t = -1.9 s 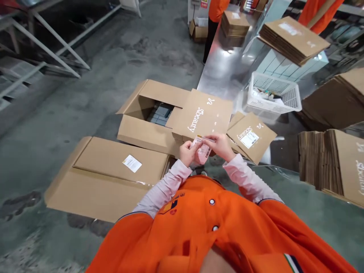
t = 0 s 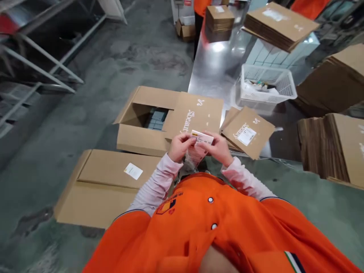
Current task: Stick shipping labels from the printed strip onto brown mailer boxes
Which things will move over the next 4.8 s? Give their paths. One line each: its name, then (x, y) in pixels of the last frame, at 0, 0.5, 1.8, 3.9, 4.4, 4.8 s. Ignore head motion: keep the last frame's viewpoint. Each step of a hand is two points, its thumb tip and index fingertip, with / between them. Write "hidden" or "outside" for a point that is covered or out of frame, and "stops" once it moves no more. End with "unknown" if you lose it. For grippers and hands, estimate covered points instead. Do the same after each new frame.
strip of printed shipping labels: (199, 146) (190, 151) (194, 128) (190, 120) (197, 151) (194, 153)
flat brown mailer box: (196, 118) (196, 118) (253, 130) hidden hidden hidden
flat brown mailer box: hidden hidden (209, 121) (254, 122) (247, 132) (247, 132)
left hand: (198, 138)/(195, 138) (195, 152)/(196, 148) (195, 134)/(193, 131) (193, 128)/(189, 120) (194, 140)/(191, 144) (193, 139)/(190, 144)
right hand: (197, 145)/(198, 137) (195, 115)/(198, 116) (238, 139)/(247, 129) (259, 136)/(269, 131) (195, 145)/(196, 139) (191, 143)/(194, 142)

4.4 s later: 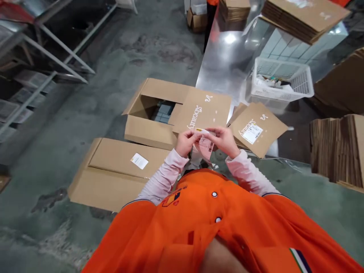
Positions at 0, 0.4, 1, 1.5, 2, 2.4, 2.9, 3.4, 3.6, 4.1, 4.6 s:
strip of printed shipping labels: (204, 144) (200, 145) (194, 141) (197, 148) (178, 135) (190, 134) (207, 131) (203, 144) (198, 144) (187, 147) (184, 126)
flat brown mailer box: (204, 112) (204, 112) (204, 112) (204, 112) (204, 112) (206, 116) (257, 128) stops
left hand: (202, 132)/(198, 137) (200, 131)/(197, 137) (192, 129)/(188, 139) (201, 150)/(201, 145) (179, 136)/(181, 138) unknown
right hand: (202, 137)/(203, 132) (198, 135)/(200, 135) (196, 133)/(199, 132) (204, 115)/(207, 115) (193, 145)/(190, 132) (221, 128)/(227, 120) (232, 140)/(235, 126) (201, 135)/(203, 134) (199, 125)/(201, 125) (192, 130)/(194, 116) (216, 129)/(222, 122)

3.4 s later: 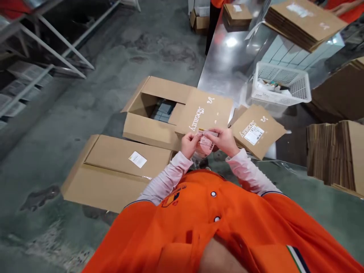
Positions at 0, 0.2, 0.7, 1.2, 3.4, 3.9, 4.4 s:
strip of printed shipping labels: (205, 143) (200, 144) (189, 146) (186, 125) (189, 122) (209, 125) (203, 145)
flat brown mailer box: (205, 114) (205, 114) (205, 114) (207, 117) (257, 132) hidden hidden
flat brown mailer box: hidden hidden hidden hidden (206, 119) (257, 131) (255, 131)
left hand: (203, 133)/(196, 142) (206, 139)/(201, 139) (186, 153)/(187, 153) (188, 110)/(188, 113) (188, 114)/(188, 114) (205, 128)/(204, 123) (206, 136)/(201, 140)
right hand: (205, 134)/(206, 133) (202, 125)/(204, 125) (194, 129)/(196, 116) (218, 130)/(223, 124) (219, 132)/(222, 128) (243, 141)/(251, 134) (208, 135)/(208, 134)

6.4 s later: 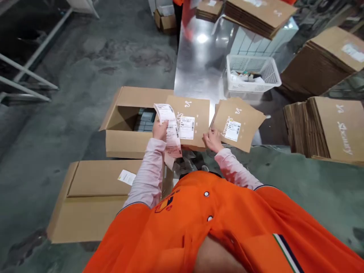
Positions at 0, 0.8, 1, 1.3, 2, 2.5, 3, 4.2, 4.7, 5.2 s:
strip of printed shipping labels: (169, 129) (187, 148) (187, 149) (187, 154) (185, 153) (169, 152) (167, 122) (186, 153) (181, 151) (170, 126)
flat brown mailer box: (188, 122) (238, 124) (238, 124) (238, 124) (238, 124) (238, 124) (238, 124) hidden hidden hidden
flat brown mailer box: hidden (186, 119) (186, 119) (186, 119) (186, 119) (186, 119) (191, 116) (242, 124) stops
left hand: (169, 119)/(170, 120) (189, 140)/(187, 138) (186, 139)/(183, 146) (183, 139)/(181, 146) (187, 147)/(186, 146) (168, 153)/(169, 153) (167, 119)/(168, 120) (188, 141)/(187, 145) (176, 159)/(177, 161) (170, 125)/(170, 130)
right hand: (204, 132)/(208, 129) (189, 147)/(189, 141) (187, 139)/(188, 138) (183, 140)/(185, 139) (186, 122)/(189, 121) (181, 151)/(177, 140) (208, 128)/(211, 124) (186, 128)/(187, 128) (180, 138)/(179, 127) (201, 136)/(207, 132)

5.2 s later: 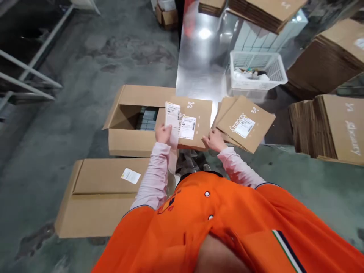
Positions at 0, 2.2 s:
flat brown mailer box: (189, 122) (238, 122)
right hand: (203, 136)/(209, 131) (177, 136)/(178, 123)

